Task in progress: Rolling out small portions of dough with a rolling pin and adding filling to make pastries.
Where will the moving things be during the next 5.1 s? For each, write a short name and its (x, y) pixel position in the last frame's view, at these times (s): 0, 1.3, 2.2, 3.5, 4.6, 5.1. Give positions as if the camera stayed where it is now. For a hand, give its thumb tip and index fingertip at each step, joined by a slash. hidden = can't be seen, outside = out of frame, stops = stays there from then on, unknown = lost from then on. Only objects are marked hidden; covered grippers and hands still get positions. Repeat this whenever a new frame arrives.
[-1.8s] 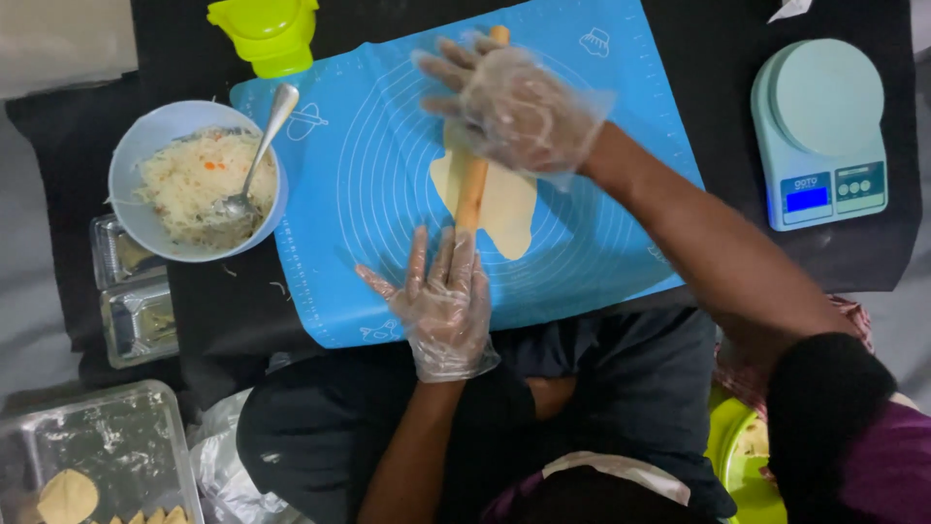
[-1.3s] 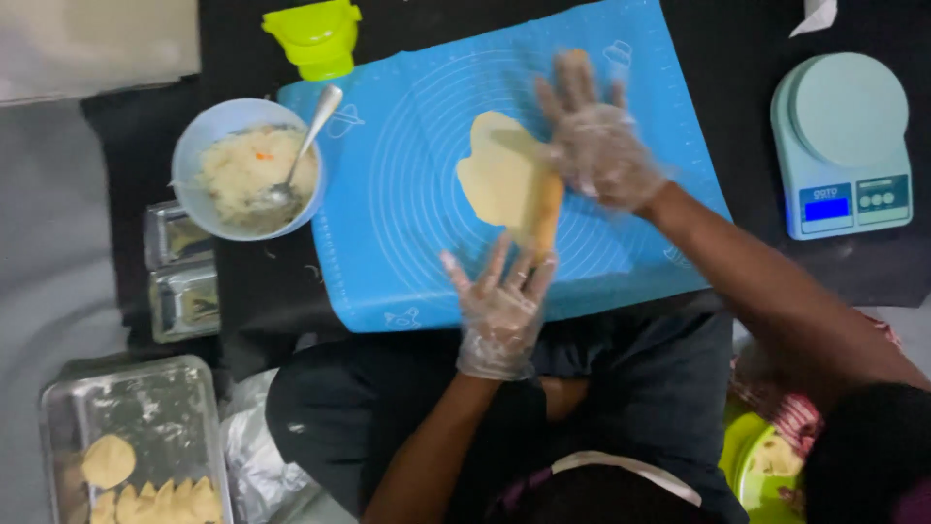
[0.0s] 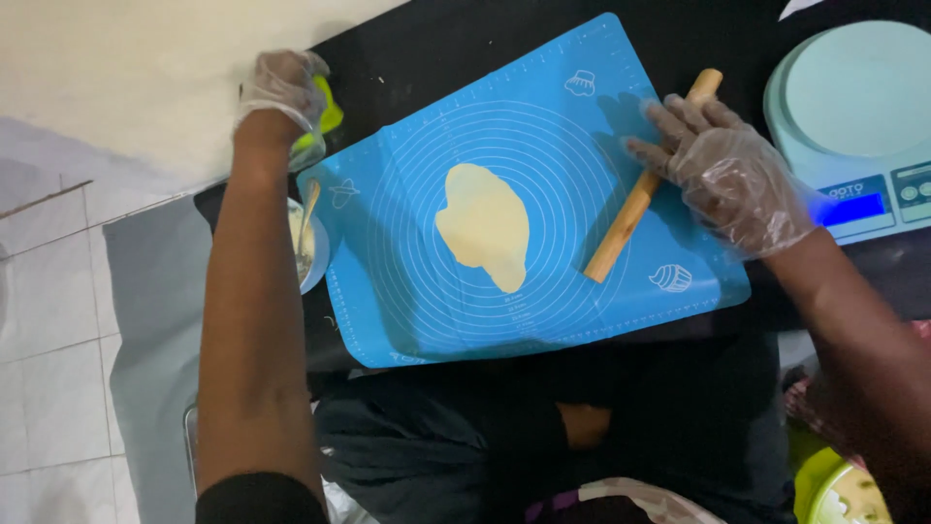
wooden rolling pin: (652, 176) (642, 160) stops
flat dough sheet: (484, 224) (484, 224) (480, 216) stops
lime green dumpling mold: (316, 114) (398, 282) stops
left hand: (307, 103)/(321, 71) (380, 286)/(362, 272) (445, 165)/(445, 151) (435, 151)/(439, 156) (456, 166)/(458, 163) (461, 172)/(462, 167)
right hand: (675, 180)/(630, 142) (432, 186)/(438, 187) (510, 265)/(512, 268) (514, 272)/(514, 276) (513, 274)/(521, 249) (512, 276)/(519, 249)

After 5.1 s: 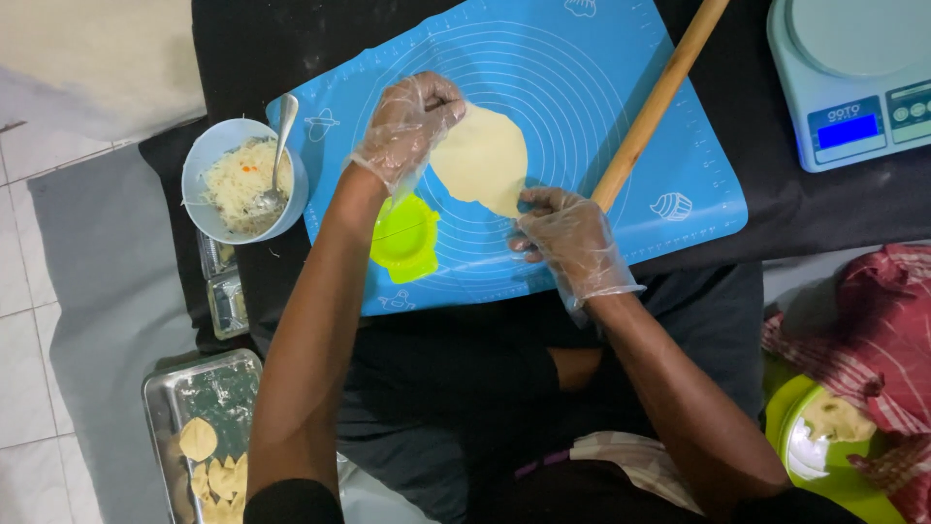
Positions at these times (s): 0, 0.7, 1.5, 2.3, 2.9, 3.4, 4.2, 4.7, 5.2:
flat dough sheet: (479, 157) (472, 175) (379, 230) (368, 228) (375, 227) (380, 224) (380, 220) (387, 214) (382, 210)
left hand: (461, 113)/(462, 107) (453, 149)/(449, 142) (324, 241)/(313, 239) (325, 238)/(329, 238) (352, 230)/(341, 223) (356, 235)/(352, 232) (358, 239)/(358, 224) (365, 208)/(364, 215) (354, 202)/(351, 199)
right hand: (516, 221)/(522, 195) (511, 168)/(521, 162) (423, 205)/(416, 193) (390, 180)/(387, 181) (383, 185)/(377, 181) (386, 178)/(378, 177) (380, 180)/(382, 181) (386, 175)/(394, 186) (389, 173)/(382, 175)

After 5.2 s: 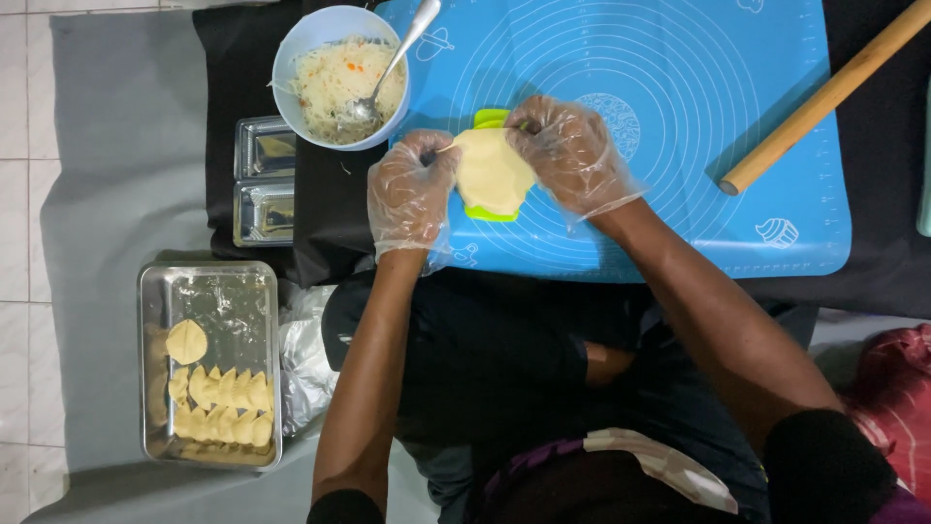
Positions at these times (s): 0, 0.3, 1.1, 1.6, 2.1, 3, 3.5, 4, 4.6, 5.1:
flat dough sheet: (493, 170) (494, 169) (494, 172) (510, 165) (515, 173) (518, 205) (517, 185) (519, 191) (518, 184) (519, 181)
left hand: (455, 152)/(448, 147) (452, 146)/(447, 147) (465, 140)/(460, 142) (479, 140)/(476, 132) (478, 146)/(471, 144) (478, 193)/(476, 190) (482, 165)/(477, 160) (488, 156)/(480, 161) (490, 148)/(481, 155) (483, 148)/(475, 154)
right hand: (513, 132)/(505, 132) (516, 132)/(514, 130) (515, 135)/(513, 135) (536, 130)/(535, 129) (544, 137)/(542, 137) (548, 178)/(540, 174) (546, 152)/(537, 140) (555, 152)/(540, 146) (550, 148)/(547, 143) (554, 141)/(553, 146)

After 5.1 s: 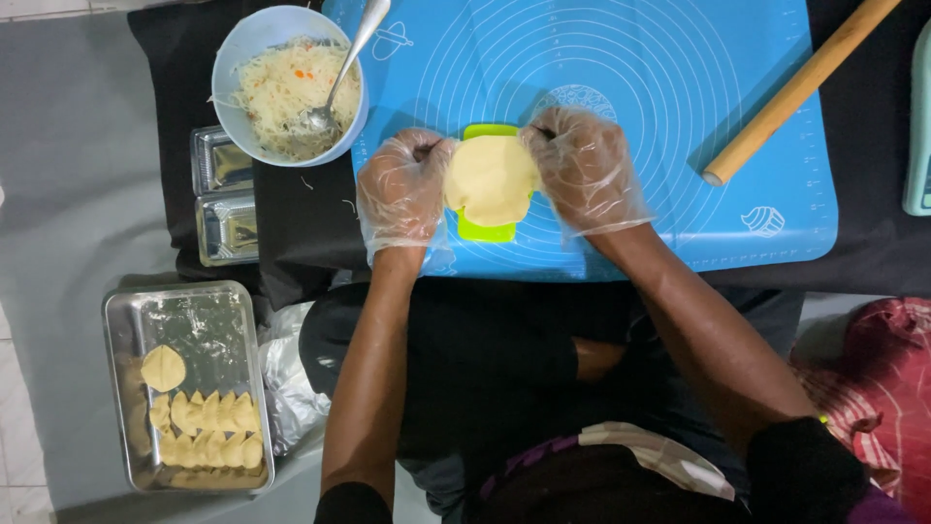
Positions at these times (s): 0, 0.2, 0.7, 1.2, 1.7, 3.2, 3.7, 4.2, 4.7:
left hand: (451, 146)/(443, 152) (450, 143)/(442, 150) (459, 150)/(448, 155) (452, 146)/(445, 153) (444, 146)/(440, 143) (471, 210)/(471, 204) (499, 215)/(489, 192) (469, 198)/(468, 199) (454, 217)/(466, 214)
right hand: (525, 135)/(524, 140) (533, 136)/(526, 136) (507, 142)/(497, 134) (511, 136)/(503, 133) (518, 121)/(518, 115) (522, 205)/(521, 202) (507, 210)/(510, 194) (507, 208)/(509, 198) (503, 222)/(508, 212)

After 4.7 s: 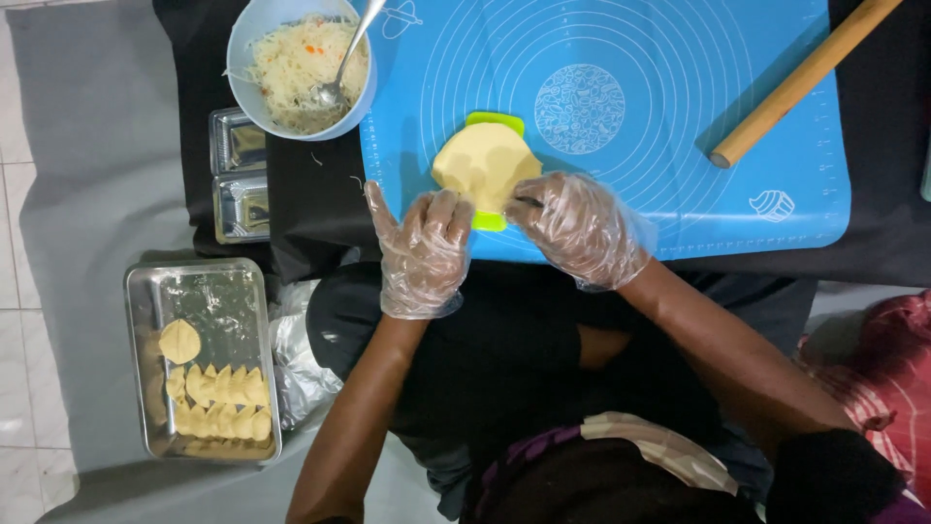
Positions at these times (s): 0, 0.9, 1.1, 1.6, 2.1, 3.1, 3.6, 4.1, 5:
left hand: (456, 204)/(468, 201) (455, 227)/(470, 221) (453, 228)/(468, 222) (461, 242)/(464, 227) (492, 220)/(426, 180) (526, 216)/(436, 177) (524, 209)/(446, 174) stops
right hand: (506, 210)/(511, 199) (493, 211)/(506, 196) (517, 211)/(524, 202) (522, 235)/(512, 211) (516, 258)/(518, 201) (517, 171)/(527, 155) (519, 163)/(530, 144) (521, 169)/(533, 146) (506, 212)/(518, 182)

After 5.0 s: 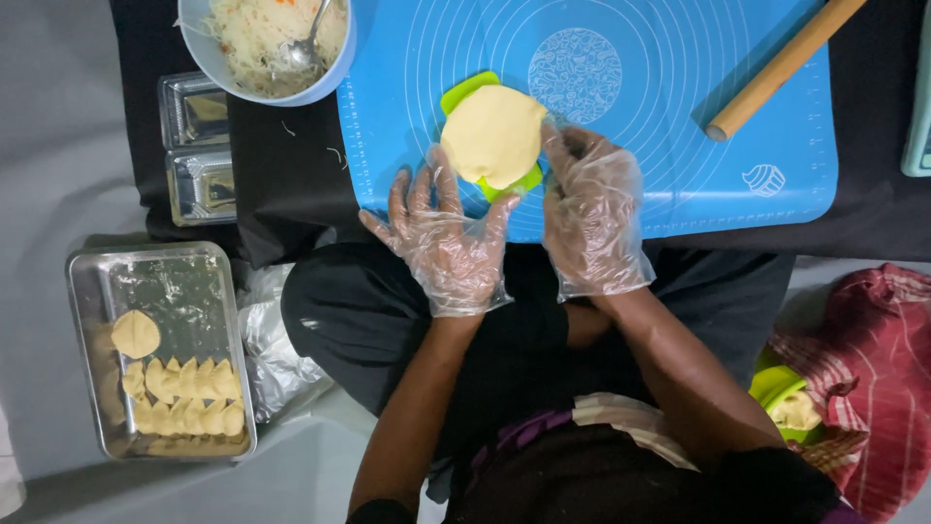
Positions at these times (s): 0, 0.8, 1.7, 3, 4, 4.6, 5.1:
left hand: (520, 193)/(443, 152) (470, 175)/(471, 179) (459, 182)/(468, 173) (468, 186)/(467, 181) (460, 186)/(459, 179) (462, 188)/(458, 181) (476, 189)/(458, 180)
right hand: (503, 190)/(516, 158) (493, 197)/(495, 170) (506, 184)/(501, 183) (488, 200)/(490, 178) (497, 179)/(479, 183) (490, 204)/(492, 200) (490, 211)/(496, 199)

